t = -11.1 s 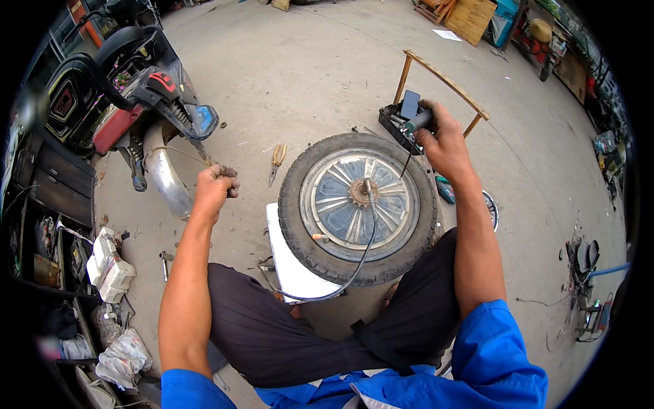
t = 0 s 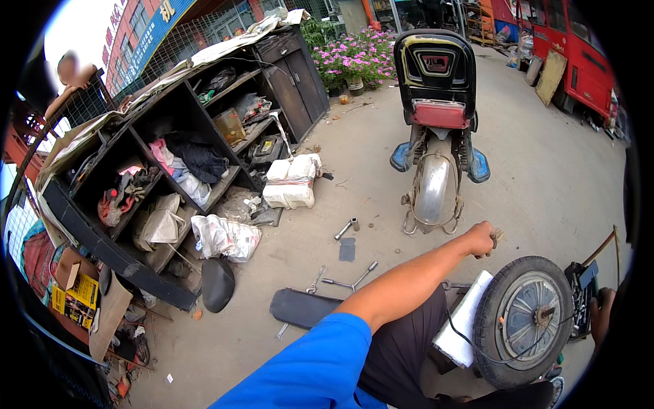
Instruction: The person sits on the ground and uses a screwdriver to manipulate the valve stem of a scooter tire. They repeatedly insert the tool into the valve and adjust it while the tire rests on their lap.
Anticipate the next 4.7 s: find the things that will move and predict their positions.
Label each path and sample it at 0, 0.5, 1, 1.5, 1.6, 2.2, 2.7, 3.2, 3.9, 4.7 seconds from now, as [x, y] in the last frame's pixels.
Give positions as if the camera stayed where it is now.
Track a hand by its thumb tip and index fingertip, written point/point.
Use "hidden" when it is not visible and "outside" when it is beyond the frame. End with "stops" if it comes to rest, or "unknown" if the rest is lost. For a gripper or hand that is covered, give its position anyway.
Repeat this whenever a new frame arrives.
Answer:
dark green-handled screwdriver with thin black rod: [596, 300] [602, 299] [586, 320] [584, 320] [583, 321] [578, 323] [582, 324] [580, 326] [582, 325] [584, 320]
left hand: [487, 250]/[491, 249] [478, 247]/[481, 245] [475, 244]/[478, 243] [474, 243]/[478, 243] [474, 244]/[478, 243] [475, 244]/[479, 243] [475, 247]/[478, 246] [479, 252]/[482, 248] stops
right hand: [599, 300]/[605, 288] [598, 311]/[601, 312] [583, 332]/[586, 329] [580, 332]/[584, 330] [579, 333]/[584, 331] [576, 335]/[580, 331] [580, 330]/[582, 323] [575, 337]/[583, 335] [580, 333]/[588, 324] [580, 332]/[591, 316]

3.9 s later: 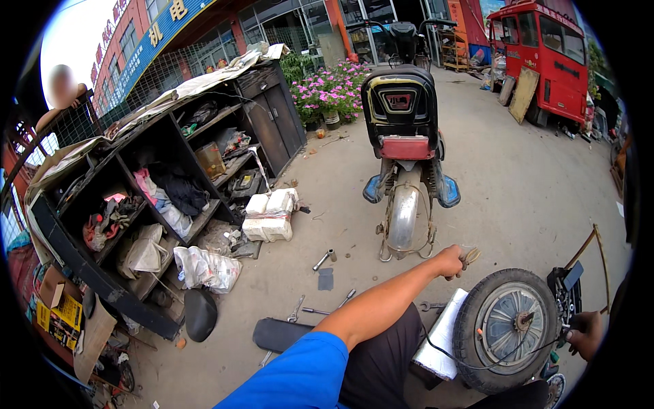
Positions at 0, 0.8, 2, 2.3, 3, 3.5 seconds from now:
right hand: [570, 334]/[579, 323] [571, 333]/[582, 316] [572, 335]/[583, 323] [576, 333]/[587, 310] [575, 339]/[584, 328] [572, 332]/[582, 320]

